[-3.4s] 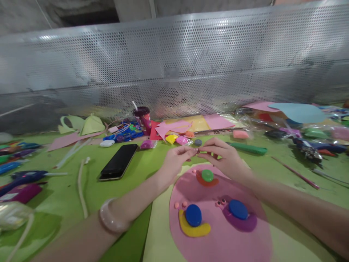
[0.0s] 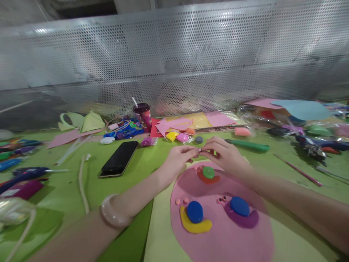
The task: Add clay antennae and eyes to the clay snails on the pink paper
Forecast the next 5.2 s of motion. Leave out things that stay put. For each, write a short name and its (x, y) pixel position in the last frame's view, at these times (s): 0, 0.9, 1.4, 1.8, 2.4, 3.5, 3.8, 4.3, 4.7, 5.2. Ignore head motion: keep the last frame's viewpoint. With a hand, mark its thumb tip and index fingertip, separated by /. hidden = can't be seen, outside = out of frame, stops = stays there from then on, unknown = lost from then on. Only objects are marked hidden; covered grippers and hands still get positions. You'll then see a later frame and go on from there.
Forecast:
small dark clay lump: (199, 150) (199, 148) (198, 149) (192, 144) hidden hidden hidden hidden hidden hidden
tiny black clay pupil: hidden hidden hidden (198, 157) (194, 167) hidden hidden hidden hidden (196, 168)
left hand: (201, 149)/(202, 152) (201, 149)/(199, 151) (200, 148)/(200, 151) (193, 143)/(194, 146) (193, 142)/(195, 148) (193, 142)/(195, 148) (194, 144)/(195, 150) stops
right hand: (203, 152)/(203, 152) (203, 151)/(203, 152) (203, 151)/(202, 151) (200, 156)/(200, 158) (196, 165)/(194, 167) (199, 162)/(202, 173) (199, 163)/(209, 175) (200, 166)/(209, 176) (200, 164)/(205, 174) (197, 164)/(194, 167)

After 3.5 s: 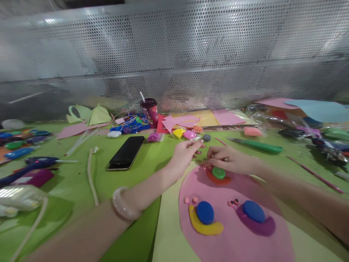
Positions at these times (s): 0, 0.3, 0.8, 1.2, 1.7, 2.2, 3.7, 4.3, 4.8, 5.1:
tiny black clay pupil: hidden hidden hidden hidden hidden hidden (211, 149) (210, 151) (207, 159) (207, 166)
left hand: (203, 140)/(204, 147) (204, 142)/(204, 148) (204, 142)/(205, 149) (204, 142)/(205, 150) (203, 141)/(203, 151) (203, 141)/(204, 150) (187, 130)/(193, 139) (196, 149)/(198, 145) (196, 146)/(199, 149) (196, 148)/(200, 149)
right hand: (209, 161)/(211, 172) (209, 162)/(218, 174) (210, 165)/(218, 175) (210, 163)/(214, 174) (205, 163)/(202, 166) (203, 164)/(203, 169) (213, 148)/(211, 151) (213, 149)/(211, 152) (208, 159)/(206, 162) (209, 164)/(207, 166)

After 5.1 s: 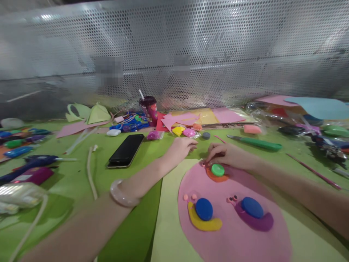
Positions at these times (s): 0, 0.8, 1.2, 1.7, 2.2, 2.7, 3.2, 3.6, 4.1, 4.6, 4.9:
left hand: (195, 145)/(199, 146) (199, 149)/(198, 148) (199, 150)/(199, 149) (200, 151)/(200, 150) (203, 154)/(199, 153) (202, 153)/(199, 152) (202, 152)/(199, 153) (201, 152)/(199, 153) (202, 144)/(205, 142) (206, 145)/(210, 145) (209, 146)/(211, 149)
right hand: (208, 162)/(207, 163) (209, 160)/(208, 163) (209, 160)/(207, 161) (208, 161)/(207, 163) (208, 162)/(207, 165) (208, 162)/(207, 164) (208, 162)/(207, 163) (207, 162)/(207, 163) (206, 149)/(207, 151) (211, 145)/(206, 146) (213, 145)/(208, 148)

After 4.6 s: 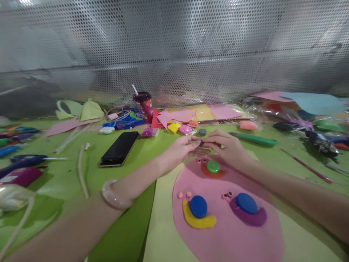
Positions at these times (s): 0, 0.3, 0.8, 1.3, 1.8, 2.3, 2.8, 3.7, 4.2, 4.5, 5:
tiny black clay pupil: hidden hidden hidden (203, 141) (198, 145) (188, 173) (185, 187) (186, 194) stops
left hand: (201, 142)/(206, 141) (204, 142)/(207, 146) (203, 143)/(205, 146) (197, 139)/(199, 143) stops
right hand: (207, 141)/(202, 142) (209, 141)/(204, 144) (206, 143)/(203, 146) (206, 142)/(202, 143) (203, 146)/(198, 147) (192, 174)/(187, 177) (188, 191)/(186, 193) (190, 188)/(185, 191) (196, 186)/(187, 197) (196, 186)/(186, 198) (198, 162)/(191, 167)

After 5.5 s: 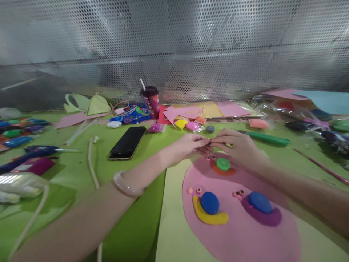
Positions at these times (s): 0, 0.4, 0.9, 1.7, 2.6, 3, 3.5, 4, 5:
tiny black clay pupil: hidden hidden hidden (216, 134) (197, 159) (189, 184) (189, 188) (189, 187) (186, 189)
right hand: (213, 143)/(209, 146) (216, 141)/(212, 142) (215, 143)/(211, 145) (217, 136)/(215, 138) (201, 157)/(199, 160) (192, 184)/(190, 186) (193, 187)/(192, 192) (192, 186)/(190, 193) (198, 188)/(193, 196)

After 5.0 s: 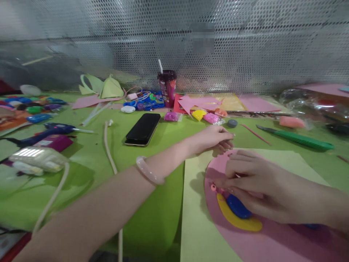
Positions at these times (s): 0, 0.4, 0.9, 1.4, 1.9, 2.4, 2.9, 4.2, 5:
left hand: (236, 135)/(233, 140) (236, 136)/(233, 139) (236, 136)/(232, 139) (234, 137)/(231, 140) (231, 136)/(230, 139) (234, 148)/(231, 150) (235, 154)/(232, 152) (239, 150)/(232, 164) (237, 150)/(231, 164)
right hand: (230, 189)/(221, 196) (232, 190)/(222, 198) (230, 190)/(221, 198) (242, 162)/(244, 178) (245, 141)/(242, 157) (247, 143)/(259, 160) (248, 143)/(257, 163) (245, 148)/(251, 161) (245, 148)/(250, 161)

